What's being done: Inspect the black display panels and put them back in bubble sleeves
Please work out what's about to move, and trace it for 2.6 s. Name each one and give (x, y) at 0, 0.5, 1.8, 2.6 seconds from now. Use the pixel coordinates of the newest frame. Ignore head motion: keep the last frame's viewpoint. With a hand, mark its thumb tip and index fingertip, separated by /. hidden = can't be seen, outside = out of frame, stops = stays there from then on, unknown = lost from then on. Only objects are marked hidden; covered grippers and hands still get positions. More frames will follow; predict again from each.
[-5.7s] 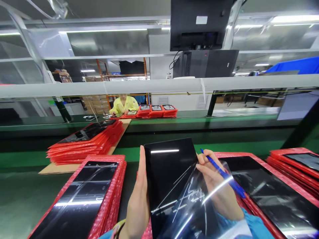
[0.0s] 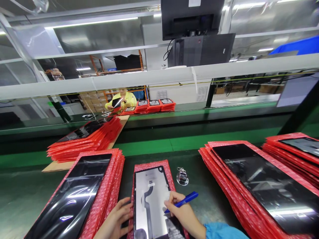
black display panel: (155, 202) (156, 202) (151, 170) (149, 171)
blue pen: (182, 202) (193, 193) (208, 185) (199, 193)
left hand: (130, 205)/(129, 198) (150, 194)/(147, 182) (133, 162)/(123, 147) (136, 160)/(125, 144)
right hand: (163, 199)/(172, 207) (176, 184)/(173, 195) (175, 168)/(180, 177) (177, 192)/(170, 175)

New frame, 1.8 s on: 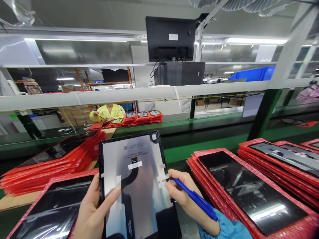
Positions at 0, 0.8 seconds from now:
blue pen: (194, 197) (187, 208)
right hand: (164, 183)/(169, 192) (166, 210)/(159, 191)

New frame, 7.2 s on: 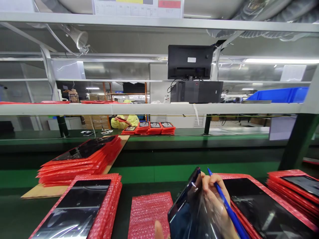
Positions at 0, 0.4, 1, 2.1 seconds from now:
black display panel: (188, 212) (185, 215) (179, 224) (181, 232)
blue pen: (227, 204) (224, 202) (215, 192) (222, 193)
right hand: (207, 189)/(211, 185) (201, 185)/(205, 186) (195, 182)/(200, 181) (198, 182)/(204, 176)

